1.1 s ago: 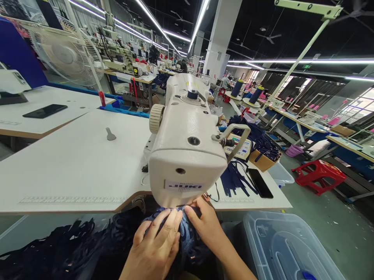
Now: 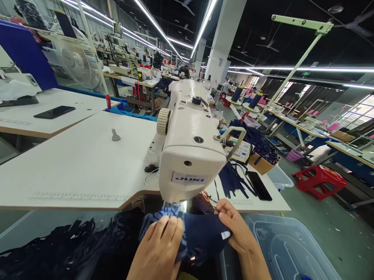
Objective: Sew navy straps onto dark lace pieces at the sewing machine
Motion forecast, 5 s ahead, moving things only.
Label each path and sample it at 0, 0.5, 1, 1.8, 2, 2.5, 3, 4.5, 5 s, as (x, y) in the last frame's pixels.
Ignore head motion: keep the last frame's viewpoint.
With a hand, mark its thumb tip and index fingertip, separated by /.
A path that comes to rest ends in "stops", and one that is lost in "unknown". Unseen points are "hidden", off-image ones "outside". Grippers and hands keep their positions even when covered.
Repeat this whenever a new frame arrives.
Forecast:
dark navy lace garment: (196, 233) (188, 236) (190, 234) (187, 233) (187, 232) (187, 233) (187, 235) (201, 231) (171, 254)
navy strap with metal slider: hidden hidden hidden hidden hidden hidden hidden (38, 222) (166, 226)
left hand: (177, 245)/(182, 224) (166, 236)/(186, 220) (162, 235)/(179, 219) (165, 231)/(180, 213) (165, 230)/(180, 212) (165, 231)/(177, 213) (154, 212)/(158, 196) (15, 213)/outside (168, 232)/(166, 237)
right hand: (220, 217)/(219, 212) (185, 211)/(187, 200) (188, 209)/(182, 198) (187, 203)/(182, 212) (187, 202)/(179, 208) (186, 202)/(175, 203) (188, 202)/(180, 199) (235, 201)/(233, 199) (179, 230)/(175, 229)

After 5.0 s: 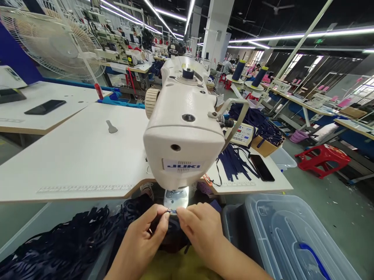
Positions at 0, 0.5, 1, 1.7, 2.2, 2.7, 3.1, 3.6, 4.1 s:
dark navy lace garment: (174, 236) (175, 241) (179, 237) (181, 234) (183, 229) (183, 231) (187, 230) (191, 223) (191, 221)
navy strap with metal slider: (168, 212) (174, 213) (179, 216) (181, 228) (184, 217) (182, 221) (190, 212) (197, 221) (199, 220)
left hand: (170, 216)/(169, 221) (161, 231)/(172, 218) (171, 231)/(176, 220) (177, 232)/(179, 228) (179, 226)/(182, 216) (184, 228)/(185, 231) (184, 231)/(182, 233) (183, 237)/(185, 228) (185, 236)/(185, 234)
right hand: (181, 215)/(177, 213) (178, 214)/(177, 218) (184, 217)/(175, 209) (184, 233)/(182, 229) (187, 216)/(185, 224) (187, 225)/(180, 232) (185, 224)/(185, 221) (189, 226)/(189, 227) (187, 229)/(190, 227)

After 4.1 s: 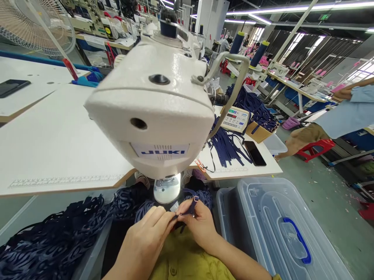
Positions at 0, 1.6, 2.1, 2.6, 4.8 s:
navy strap with metal slider: (191, 207) (176, 180) (176, 179) (174, 181) hidden
left hand: (175, 223)/(176, 221) (171, 201)/(174, 185) (171, 200)/(176, 186) (168, 199)/(171, 184) (173, 211)/(183, 218)
right hand: (178, 216)/(181, 214) (176, 168)/(171, 169) (175, 167)/(170, 166) (176, 168)/(169, 168) (188, 202)/(188, 205)

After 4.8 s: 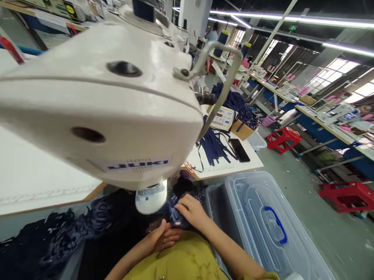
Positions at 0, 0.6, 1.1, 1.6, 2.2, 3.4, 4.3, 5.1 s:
dark navy lace garment: (174, 212) (185, 208) (162, 211) (167, 208) (169, 213) (169, 209) (155, 221) (167, 223)
right hand: (176, 207)/(176, 210) (148, 249)/(149, 232) (168, 198)/(168, 199) (170, 190)/(165, 182) (165, 183)/(156, 185) (172, 185)/(173, 189) (157, 189)/(160, 199) (167, 179)/(166, 182)

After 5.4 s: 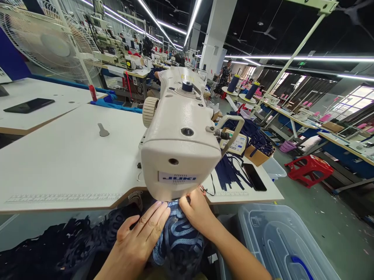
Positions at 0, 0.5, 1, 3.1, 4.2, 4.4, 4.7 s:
dark navy lace garment: (180, 241) (180, 240) (176, 238) (177, 232) (178, 233) (178, 234) (181, 231)
short navy strap: hidden hidden hidden (193, 193) (187, 195) (187, 196) (184, 199)
left hand: (147, 230)/(169, 213) (147, 231)/(169, 213) (144, 230)/(167, 213) (153, 241)/(174, 220) (159, 241)/(176, 225) stops
right hand: (183, 196)/(181, 197) (183, 196)/(181, 197) (180, 195)/(178, 195) (189, 194)/(191, 196) (182, 196)/(185, 200) (183, 195)/(186, 203) (180, 200)/(186, 205)

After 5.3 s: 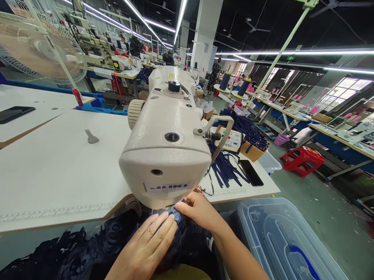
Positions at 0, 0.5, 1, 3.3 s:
left hand: (161, 243)/(178, 228) (167, 240)/(177, 222) (173, 230)/(175, 215) (171, 231)/(177, 217)
right hand: (175, 206)/(181, 210) (177, 193)/(174, 196) (175, 192)/(171, 198) unknown

